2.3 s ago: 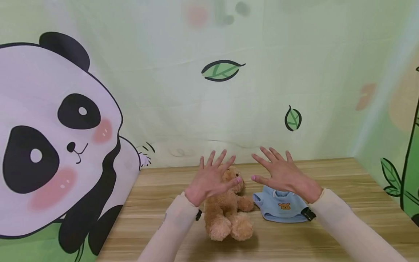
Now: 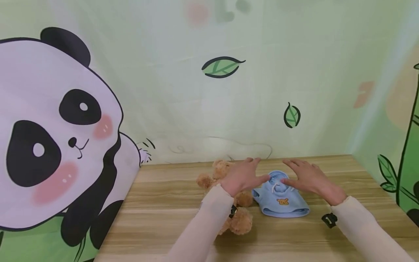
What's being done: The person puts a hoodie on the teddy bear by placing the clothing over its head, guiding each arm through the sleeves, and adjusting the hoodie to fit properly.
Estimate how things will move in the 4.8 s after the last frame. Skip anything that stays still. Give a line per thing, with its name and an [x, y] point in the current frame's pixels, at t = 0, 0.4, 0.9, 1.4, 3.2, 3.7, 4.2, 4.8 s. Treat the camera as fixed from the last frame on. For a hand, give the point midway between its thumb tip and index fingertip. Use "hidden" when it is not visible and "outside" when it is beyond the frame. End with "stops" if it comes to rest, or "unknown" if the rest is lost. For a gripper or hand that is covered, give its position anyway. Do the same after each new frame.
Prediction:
light blue toy hoodie: [281, 196] [281, 196] [281, 196] [281, 196] [281, 195] [283, 189] [281, 182] [274, 172]
left hand: [258, 164] [262, 164] [261, 168] [260, 180] [259, 182] unknown
right hand: [274, 167] [277, 169] [280, 171] [283, 176] [284, 182] [284, 176] [282, 168] [278, 160]

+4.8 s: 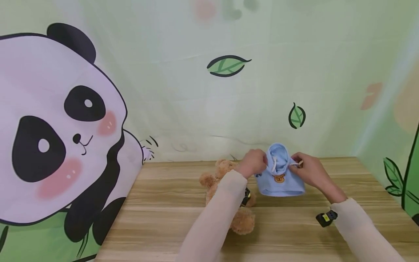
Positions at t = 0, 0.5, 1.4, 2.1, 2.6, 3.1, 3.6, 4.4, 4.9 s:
light blue toy hoodie: [279, 173] [270, 169] [248, 171] [237, 180] [235, 183] [234, 185] [232, 184] [238, 183] [249, 185]
brown teddy bear: [221, 191] [221, 191] [221, 191] [221, 191] [221, 191] [221, 191] [221, 191] [239, 204] [251, 208]
left hand: [258, 162] [248, 157] [227, 157] [218, 166] [217, 172] [212, 172] [208, 173] [212, 174] [221, 178]
right hand: [282, 161] [276, 158] [256, 162] [246, 171] [244, 175] [243, 181] [241, 182] [248, 178] [259, 179]

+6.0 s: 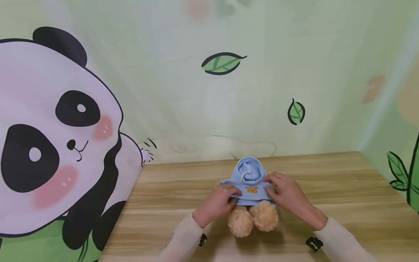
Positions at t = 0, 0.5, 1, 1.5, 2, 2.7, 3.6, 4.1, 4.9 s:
light blue toy hoodie: [250, 183] [251, 184] [251, 184] [250, 181] [249, 170] [250, 145] [250, 147] [250, 149] [253, 156]
left hand: [235, 192] [234, 191] [236, 192] [235, 185] [232, 167] [235, 148] [235, 150] [235, 152] [242, 160]
right hand: [258, 180] [259, 191] [260, 192] [258, 182] [254, 164] [255, 145] [253, 151] [253, 152] [256, 159]

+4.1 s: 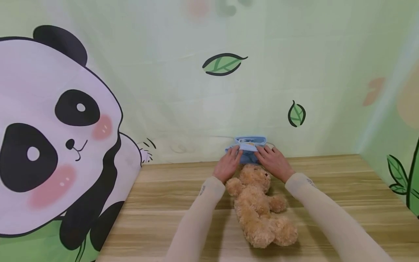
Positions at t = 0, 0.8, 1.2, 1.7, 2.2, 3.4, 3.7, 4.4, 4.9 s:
light blue toy hoodie: [249, 150] [253, 158] [253, 158] [253, 159] [250, 161] [249, 163] [249, 164] [249, 168] [248, 170]
brown teddy bear: [255, 205] [255, 205] [254, 204] [251, 200] [246, 198] stops
left hand: [235, 153] [241, 161] [244, 167] [238, 169] [235, 171] [236, 173] [236, 175] [235, 174] [233, 178]
right hand: [252, 154] [255, 160] [257, 166] [253, 170] [249, 170] [251, 173] [251, 175] [251, 177] [250, 179]

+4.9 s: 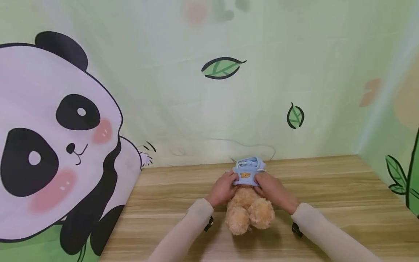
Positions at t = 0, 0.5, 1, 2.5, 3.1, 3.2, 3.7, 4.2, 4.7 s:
right hand: [250, 181] [252, 181] [258, 179] [252, 174] [252, 174] [252, 174] [251, 173] [250, 173] [252, 176]

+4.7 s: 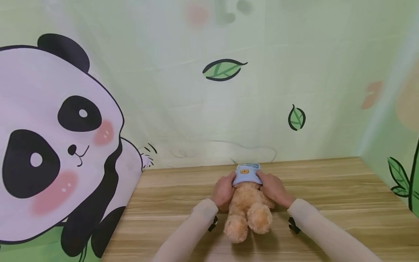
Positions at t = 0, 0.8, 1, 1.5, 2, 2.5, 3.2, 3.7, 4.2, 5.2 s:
light blue toy hoodie: [247, 173] [245, 174] [245, 176] [246, 180] [246, 181] stops
left hand: [229, 179] [234, 185] [235, 187] [236, 194] [238, 191] [238, 195] [238, 191] [238, 194] [238, 192] [236, 191]
right hand: [253, 178] [247, 182] [246, 184] [249, 192] stops

